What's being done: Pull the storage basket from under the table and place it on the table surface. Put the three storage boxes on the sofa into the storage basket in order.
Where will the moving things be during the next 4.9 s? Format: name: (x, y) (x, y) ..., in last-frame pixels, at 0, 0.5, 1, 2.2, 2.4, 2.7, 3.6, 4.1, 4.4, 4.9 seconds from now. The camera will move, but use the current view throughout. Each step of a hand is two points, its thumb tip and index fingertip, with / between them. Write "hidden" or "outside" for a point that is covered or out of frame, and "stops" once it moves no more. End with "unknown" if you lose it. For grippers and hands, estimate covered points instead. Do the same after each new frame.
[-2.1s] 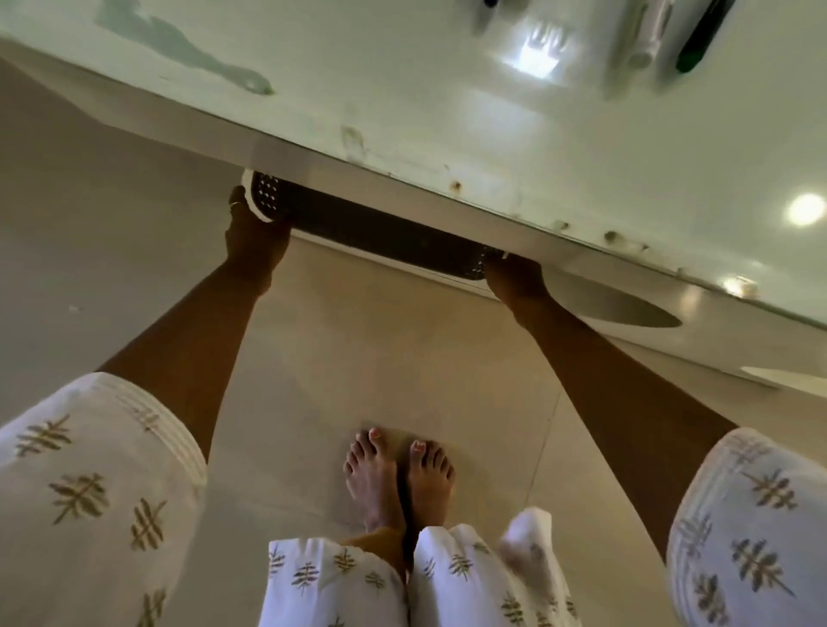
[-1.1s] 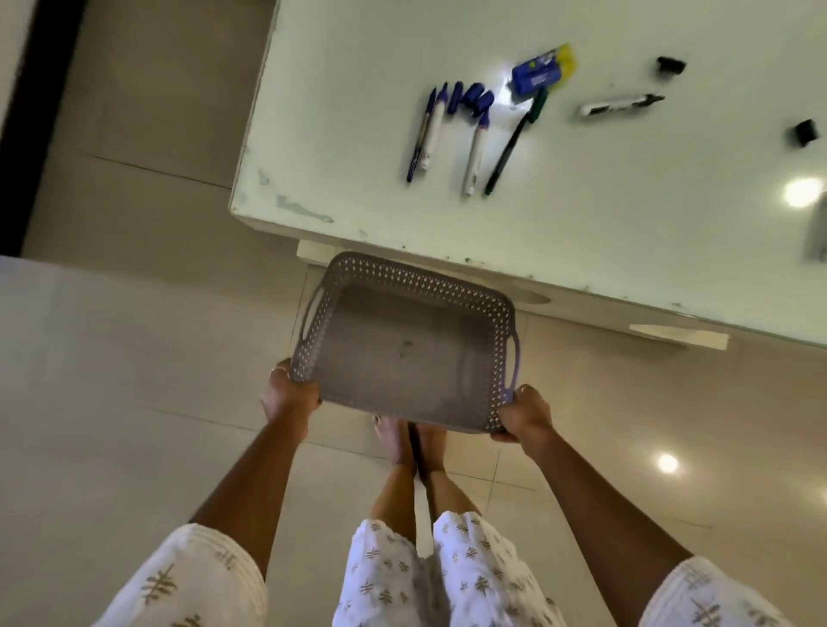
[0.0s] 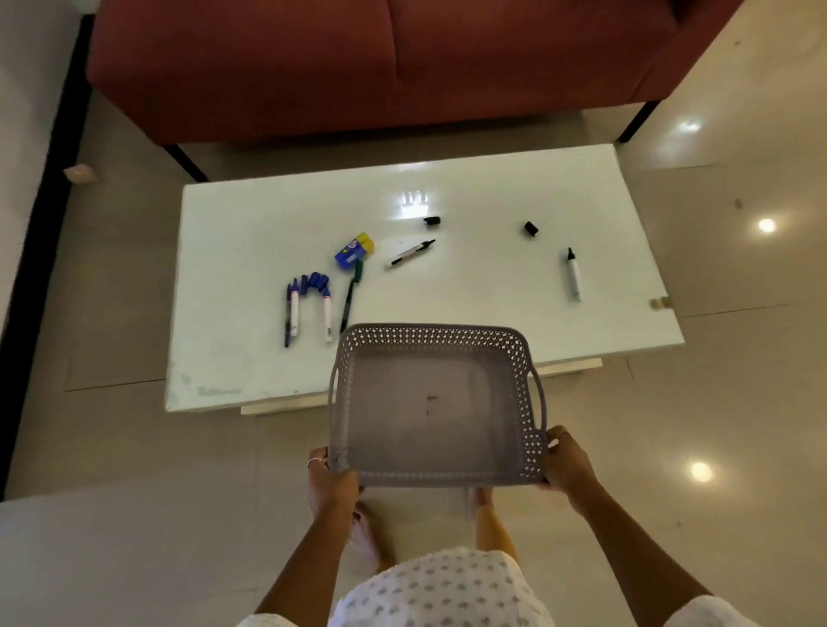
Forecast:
gray perforated storage basket: (433, 405) (478, 327) (476, 303) (474, 274) stops
left hand: (350, 472)/(342, 451) (417, 377)/(402, 369) (420, 352)/(405, 344) (395, 270)/(362, 225) (410, 222)/(383, 160) (462, 205)/(450, 129) outside outside outside outside
right hand: (534, 449)/(539, 447) (564, 364)/(573, 354) (563, 329)/(569, 323) (550, 263)/(538, 228) (557, 251)/(552, 202) (624, 252)/(636, 198) outside outside outside outside

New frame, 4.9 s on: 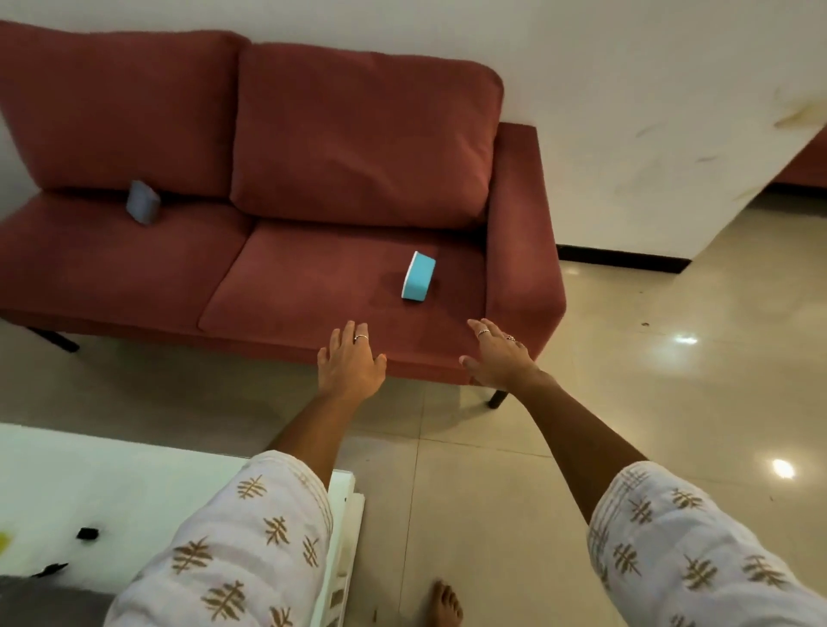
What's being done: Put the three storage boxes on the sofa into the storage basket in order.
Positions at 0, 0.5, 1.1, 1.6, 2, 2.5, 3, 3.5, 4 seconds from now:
teal box with white lid: (419, 277) (419, 277) (415, 278) (419, 290) (343, 259) (194, 322) (60, 450) (18, 623) outside
left hand: (381, 351)/(360, 319) (358, 278)/(339, 254) (338, 242)/(322, 238) (329, 269)/(312, 272) (267, 271)/(252, 286) (118, 378)/(95, 408) (35, 538)/(24, 588) (67, 613)/outside outside
right hand: (461, 359)/(472, 318) (387, 280)/(397, 265) (400, 249)/(414, 245) (403, 263)/(413, 257) (329, 238)/(328, 232) (167, 300)/(168, 296) (15, 436)/(19, 426) outside outside

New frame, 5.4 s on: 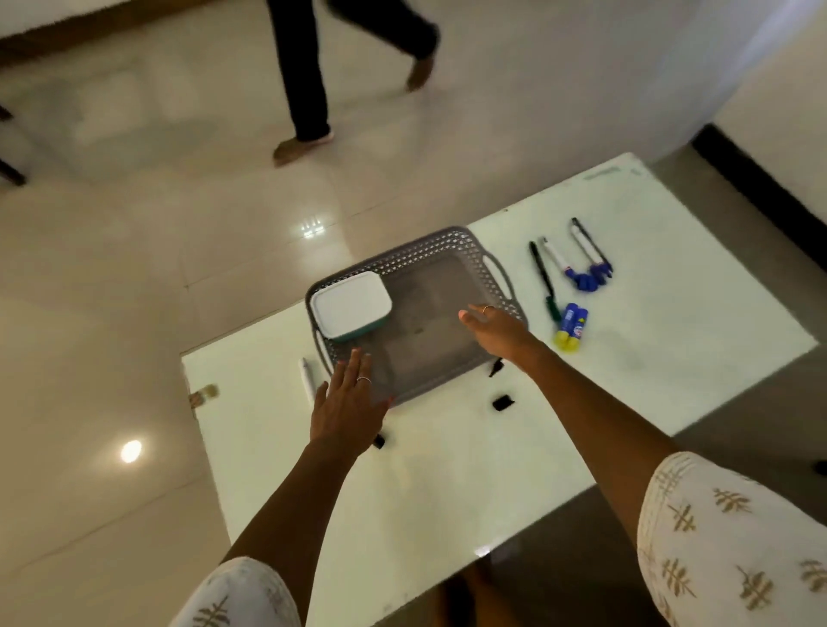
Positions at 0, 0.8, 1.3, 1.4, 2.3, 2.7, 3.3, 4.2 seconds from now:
square blue-gray lidded box: outside outside outside outside outside outside outside (493, 423)
left hand: (391, 389)/(364, 347) outside outside outside outside outside outside (596, 534)/(528, 559)
right hand: (459, 310)/(469, 305) outside outside outside outside outside outside (500, 409)/(499, 394)

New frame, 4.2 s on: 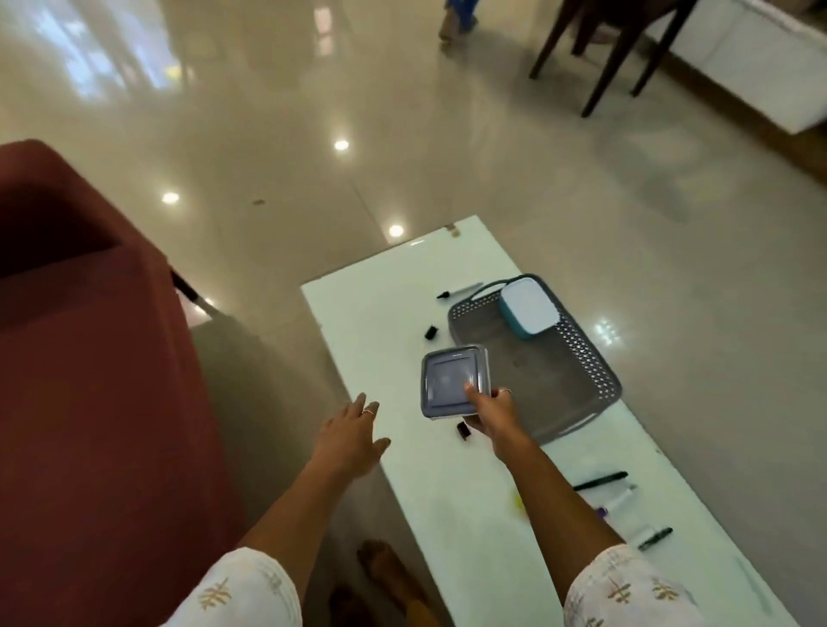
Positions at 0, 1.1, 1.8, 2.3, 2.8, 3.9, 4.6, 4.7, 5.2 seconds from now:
square blue-gray lidded box: (455, 381) (484, 339) (479, 329) stops
left hand: (390, 434)/(374, 394) (484, 375)/(467, 344) (450, 407)/(442, 370) (383, 556)/(362, 506) outside unknown
right hand: (465, 387)/(475, 393) (503, 340)/(508, 347) (505, 361)/(512, 356) (488, 465)/(483, 461) outside outside outside outside outside

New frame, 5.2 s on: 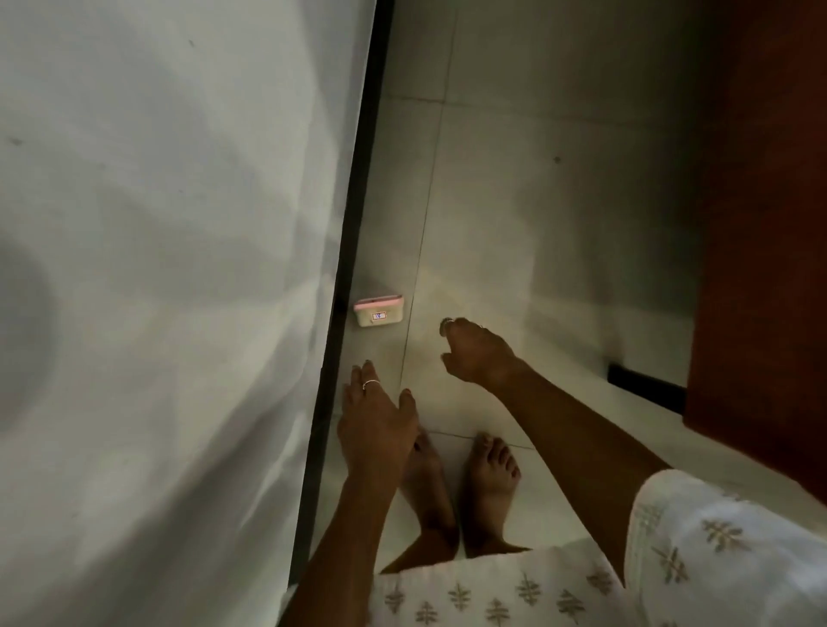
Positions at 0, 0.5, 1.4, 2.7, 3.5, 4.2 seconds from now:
left hand: (408, 390)/(365, 359) (407, 384)/(383, 390) unknown
right hand: (448, 354)/(445, 328) (396, 318)/(374, 283) unknown

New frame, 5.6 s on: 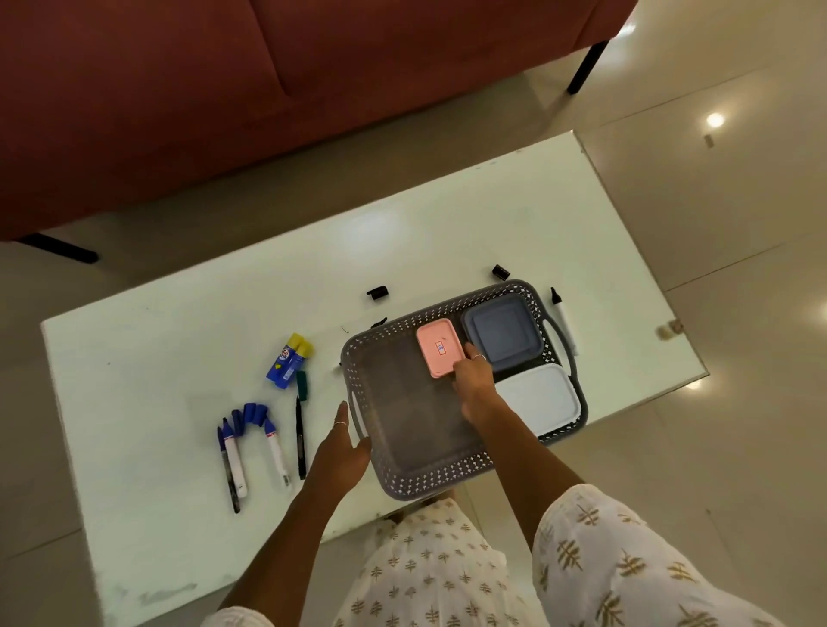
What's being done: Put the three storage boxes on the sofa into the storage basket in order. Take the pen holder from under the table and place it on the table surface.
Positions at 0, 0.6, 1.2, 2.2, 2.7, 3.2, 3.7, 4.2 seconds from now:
pen holder with compartments: hidden hidden (567, 381) (567, 381) (567, 381) (566, 381) (641, 502) (528, 608)
left hand: (377, 429)/(344, 396) (411, 511)/(384, 470) outside (649, 530)/(617, 514) (551, 387)/(526, 384) (548, 398)/(540, 386) (617, 531)/(609, 504) outside/(501, 626)
right hand: (459, 368)/(464, 347) (527, 463)/(527, 465) outside (692, 496)/(704, 510) (603, 379)/(599, 364) (594, 382)/(588, 377) (688, 522)/(679, 513) (579, 622)/(572, 610)

